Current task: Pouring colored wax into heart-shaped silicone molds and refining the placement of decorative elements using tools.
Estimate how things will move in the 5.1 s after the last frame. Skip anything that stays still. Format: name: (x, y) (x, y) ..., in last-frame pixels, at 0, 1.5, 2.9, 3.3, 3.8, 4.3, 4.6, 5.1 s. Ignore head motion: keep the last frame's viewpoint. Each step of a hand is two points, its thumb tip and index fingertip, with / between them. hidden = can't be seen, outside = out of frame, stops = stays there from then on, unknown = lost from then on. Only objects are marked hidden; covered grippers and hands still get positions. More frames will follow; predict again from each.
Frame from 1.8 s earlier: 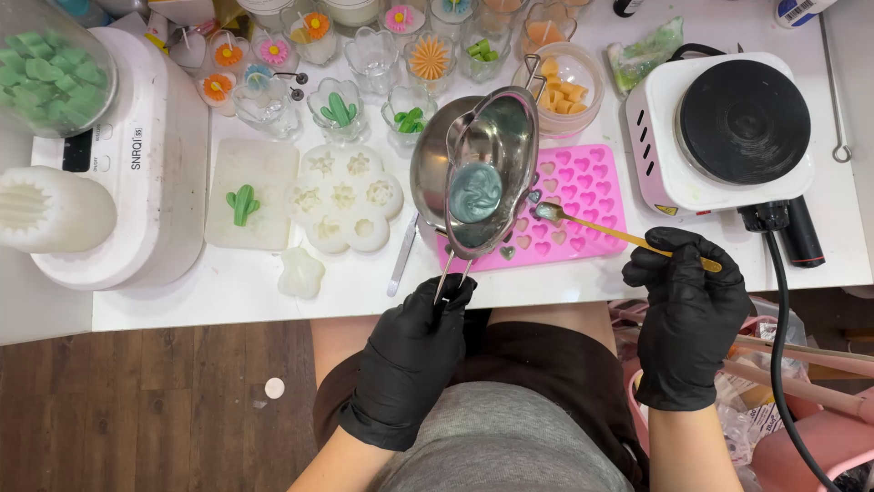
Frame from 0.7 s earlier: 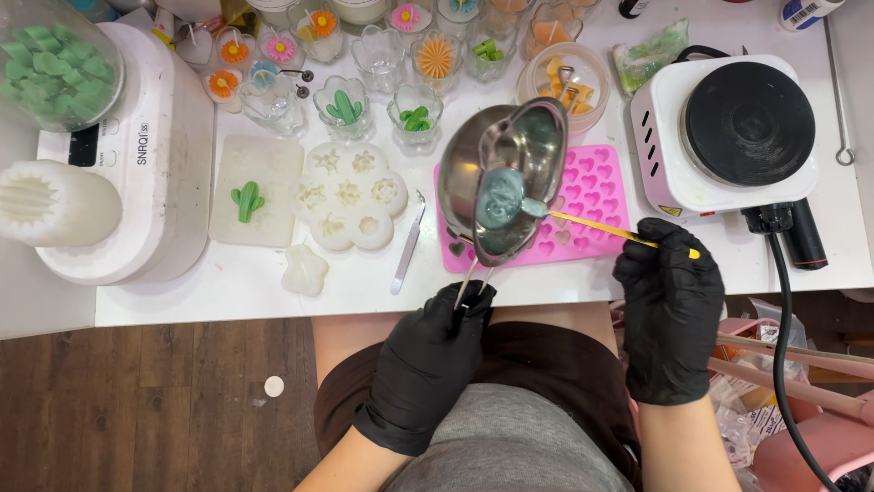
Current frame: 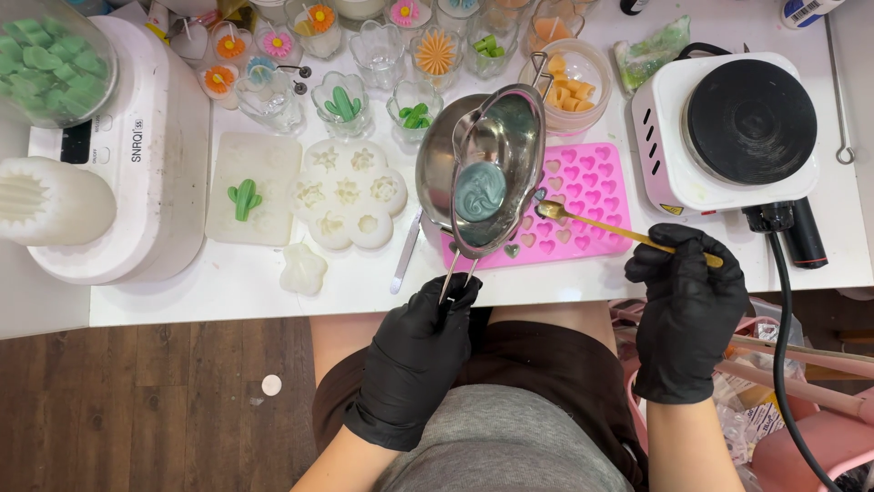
stainless steel melting pot: (482, 169) (489, 177) (506, 179) (503, 175) (517, 187) (540, 198) (514, 185) (498, 177)
long gold spoon: (625, 234) (643, 246) (635, 249) (649, 265) (636, 239) (611, 231) (631, 240) (646, 250)
left hand: (462, 310)/(470, 283) (468, 320)/(474, 292) (483, 313)/(487, 294) (477, 316)/(487, 292) (491, 321)/(490, 308) (497, 333)/(503, 315) (486, 320)/(486, 300) (469, 318)/(472, 290)
right hand: (695, 245)/(675, 237) (718, 258)/(694, 247) (708, 263)/(682, 250) (717, 282)/(703, 266) (715, 257)/(690, 241) (683, 245)/(659, 230) (707, 252)/(681, 239) (711, 266)/(697, 251)

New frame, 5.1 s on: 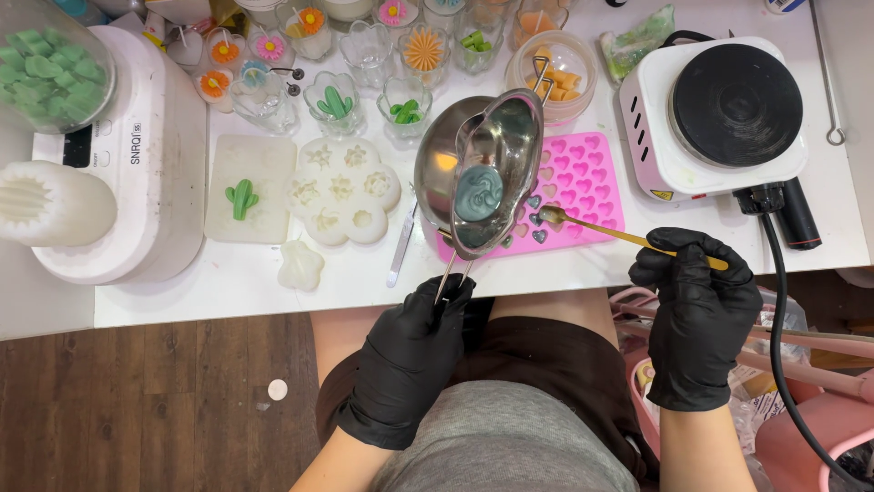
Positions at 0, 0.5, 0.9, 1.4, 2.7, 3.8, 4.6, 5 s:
stainless steel melting pot: (481, 171) (509, 184) (510, 187) (484, 170) (446, 167) (542, 194) (542, 183) (526, 175)
long gold spoon: (631, 238) (597, 218) (603, 231) (630, 248) (500, 202) (615, 247) (647, 241) (677, 241)
pink silicone heart mold: (526, 197) (526, 197) (526, 197) (526, 197) (518, 193) (522, 214) stops
left hand: (457, 310)/(460, 283) (480, 316)/(480, 305) (475, 322)/(483, 301) (462, 312)/(465, 282) (419, 313)/(435, 294) (488, 332)/(509, 311) (497, 320)/(512, 301) (483, 319)/(496, 293)
right hand: (694, 250)/(680, 236) (658, 227)/(640, 217) (673, 242)/(649, 227) (697, 258)/(682, 246) (611, 224)/(621, 198) (665, 271)/(641, 256) (723, 256)/(694, 243) (750, 263)/(724, 249)

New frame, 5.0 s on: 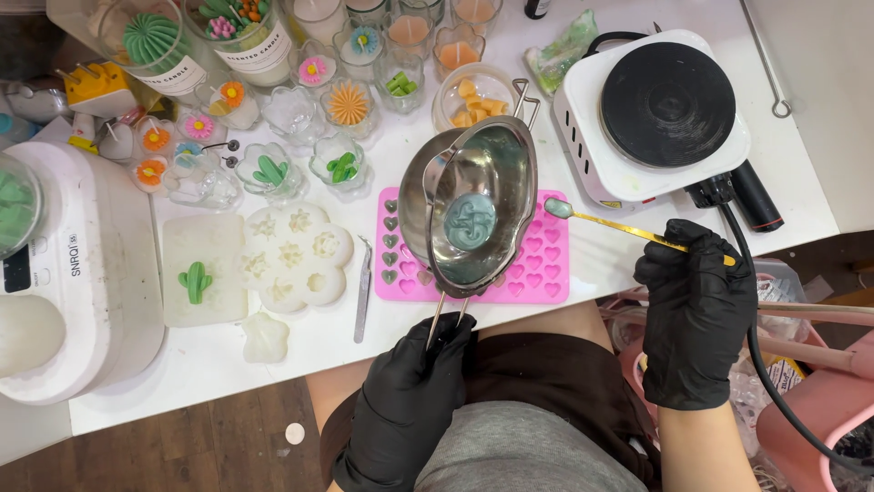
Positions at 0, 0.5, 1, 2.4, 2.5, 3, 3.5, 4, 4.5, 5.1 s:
stainless steel melting pot: (470, 204) (473, 205) (481, 208) (463, 204) (464, 205) (484, 208) (502, 209) (477, 201) (479, 201) (504, 211)
long gold spoon: (638, 232) (643, 232) (641, 223) (644, 222) (643, 222) (619, 221) (581, 232) (637, 232) (643, 237) (598, 230)
left hand: (454, 355)/(464, 325) (459, 356)/(467, 326) (461, 350)/(469, 327) (449, 348)/(457, 314) (450, 349)/(460, 316) (463, 346)/(469, 323) (475, 353)/(483, 329) (461, 344)/(463, 315) (462, 342)/(468, 313) (479, 349)/(482, 324)
right hand: (710, 244)/(684, 232) (705, 247)/(686, 237) (720, 241)/(691, 228) (712, 236)/(696, 226) (708, 236)/(696, 226) (695, 228)/(665, 226) (644, 236)/(621, 225) (709, 242)/(690, 228) (706, 250)/(689, 241) (661, 238)/(640, 227)

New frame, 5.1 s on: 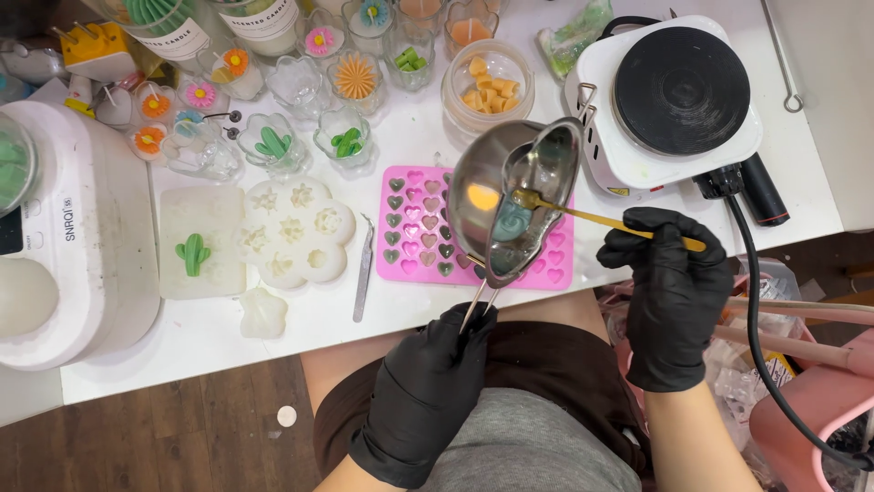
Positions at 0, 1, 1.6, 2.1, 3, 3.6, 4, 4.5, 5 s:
stainless steel melting pot: (513, 198) (496, 192) (508, 198) (527, 201) (505, 195) (531, 204) (526, 204) (495, 187) (508, 182)
long gold spoon: (608, 221) (657, 242) (639, 226) (604, 234) (655, 259) (620, 233) (613, 240) (647, 254) (655, 249)
right hand: (672, 232)/(651, 220) (732, 250)/(699, 243) (717, 239)/(693, 228) (669, 236)/(643, 228) (725, 272)/(708, 266) (680, 239)/(649, 230) (686, 243)/(657, 234) (721, 264)/(702, 254) (735, 256)/(699, 253)

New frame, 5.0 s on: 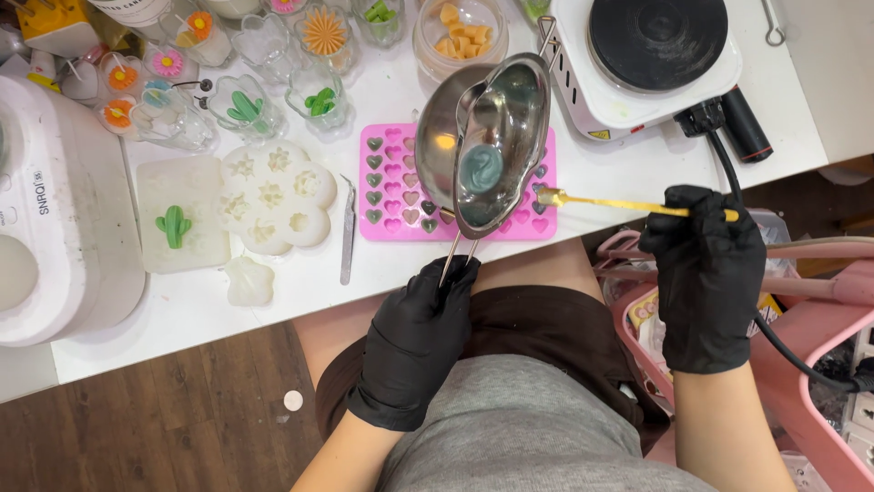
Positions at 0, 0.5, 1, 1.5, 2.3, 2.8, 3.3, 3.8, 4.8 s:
stainless steel melting pot: (483, 142) (514, 156) (481, 132) (475, 120) (512, 124) (519, 130) (504, 125) (505, 131) (504, 140)
long gold spoon: (636, 206) (595, 186) (625, 205) (638, 229) (597, 172) (603, 189) (632, 234) (624, 220) (625, 201)
left hand: (462, 288)/(466, 264) (480, 298)/(482, 270) (461, 276)/(460, 257) (459, 263)/(456, 244) (461, 264)/(470, 238) (467, 268)/(477, 248) (462, 268)/(468, 242) (461, 272)/(469, 248) (461, 280)/(468, 256)
right hand: (715, 207)/(679, 207) (658, 183)/(627, 175) (702, 206)/(672, 201) (708, 233)/(692, 221) (656, 181)/(638, 168) (677, 192)/(652, 184) (704, 240)/(680, 235) (699, 227)/(675, 220) (702, 203)/(672, 200)

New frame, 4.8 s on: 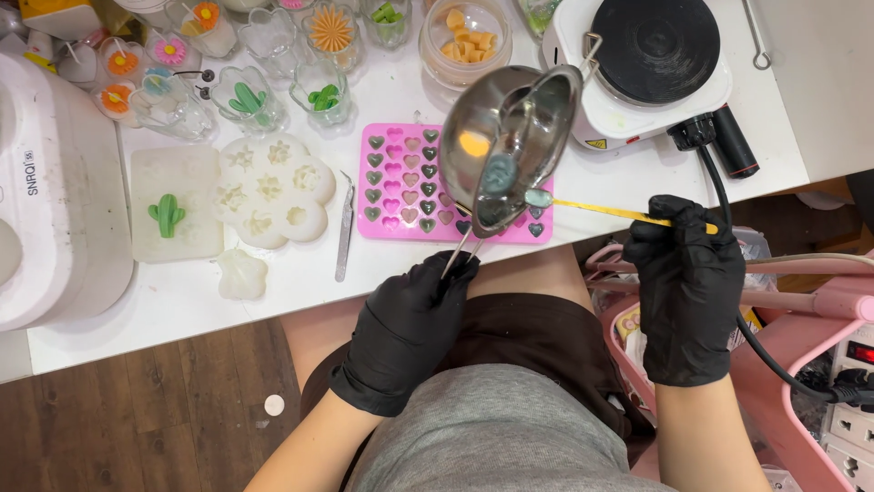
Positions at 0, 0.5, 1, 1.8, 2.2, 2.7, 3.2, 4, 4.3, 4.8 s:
stainless steel melting pot: (508, 148) (500, 142) (508, 144) (500, 142) (498, 136) (507, 141) (512, 142) (486, 130) (490, 131) (509, 136)
long gold spoon: (620, 213) (632, 229) (619, 193) (613, 203) (631, 217) (611, 181) (577, 188) (628, 199) (628, 197) (593, 171)
left hand: (462, 283)/(469, 259) (460, 278)/(463, 256) (461, 284)/(468, 259) (460, 277)/(460, 253) (460, 271)/(457, 248) (461, 277)/(464, 255) (462, 280)/(467, 258) (455, 274)/(450, 241) (457, 271)/(452, 243) (461, 276)/(459, 256)
right hand: (693, 217)/(664, 213) (697, 241)/(685, 234) (691, 201)/(674, 192) (686, 209)/(666, 198) (696, 229)/(677, 220) (682, 193)/(663, 181) (636, 192)/(610, 182) (683, 211)/(670, 205) (695, 206)/(678, 194) (649, 186)/(637, 170)

